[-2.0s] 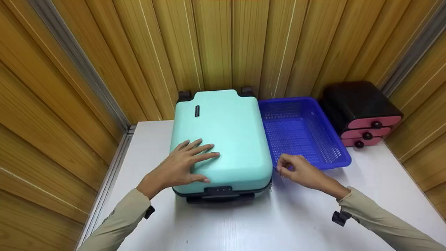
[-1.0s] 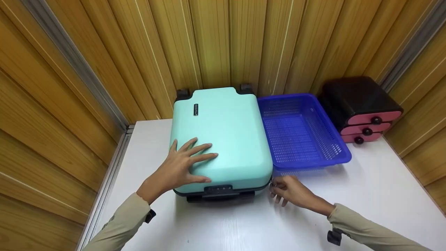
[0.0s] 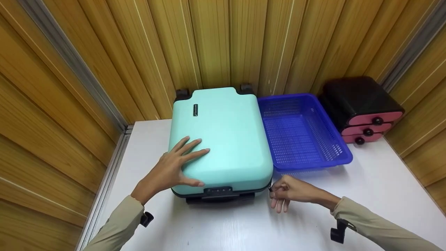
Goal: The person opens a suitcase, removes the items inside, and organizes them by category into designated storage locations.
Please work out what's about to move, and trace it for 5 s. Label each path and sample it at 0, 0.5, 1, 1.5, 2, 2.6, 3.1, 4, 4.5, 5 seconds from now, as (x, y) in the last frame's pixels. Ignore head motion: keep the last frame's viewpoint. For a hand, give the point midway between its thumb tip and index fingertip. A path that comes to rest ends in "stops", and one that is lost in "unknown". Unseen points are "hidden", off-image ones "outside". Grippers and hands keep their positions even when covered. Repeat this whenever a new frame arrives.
left hand: (209, 170) (208, 169) (209, 169) (209, 169) (209, 170) (209, 169) (202, 157) (192, 112) (190, 106) (186, 108)
right hand: (276, 202) (258, 209) (241, 208) (234, 208) (233, 209) (231, 212) (248, 201) (257, 176) stops

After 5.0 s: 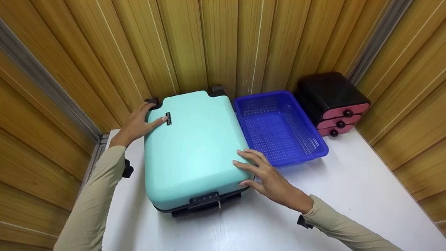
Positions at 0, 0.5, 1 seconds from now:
mint green hard-shell suitcase: (198, 151) (191, 158) (187, 159)
left hand: (163, 113) (148, 125) (140, 134)
right hand: (242, 176) (242, 169) (244, 158)

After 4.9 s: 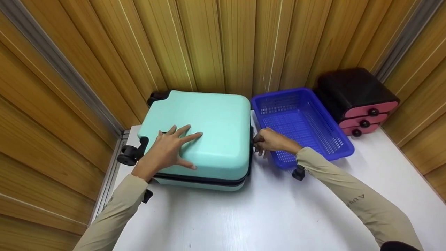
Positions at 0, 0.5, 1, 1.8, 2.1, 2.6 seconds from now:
left hand: (202, 154) (201, 154) (201, 153) (179, 143) (160, 132) (163, 133)
right hand: (258, 150) (257, 165) (257, 176) (250, 161) (236, 175) (236, 160)

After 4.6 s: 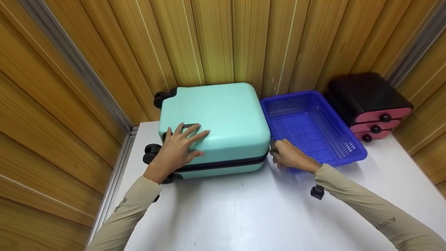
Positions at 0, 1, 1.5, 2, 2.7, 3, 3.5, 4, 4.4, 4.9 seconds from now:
left hand: (210, 145) (210, 145) (210, 145) (216, 163) (240, 174) (243, 174) (232, 180) (197, 181) (175, 182) (170, 180)
right hand: (276, 159) (254, 174) (244, 174) (249, 157) (252, 142) stops

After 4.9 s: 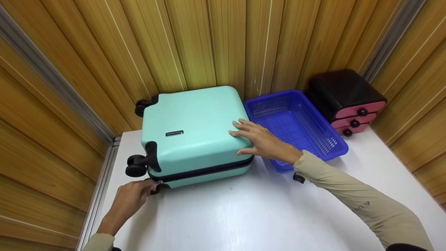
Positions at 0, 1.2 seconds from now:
left hand: (157, 190) (151, 138)
right hand: (237, 145) (254, 137)

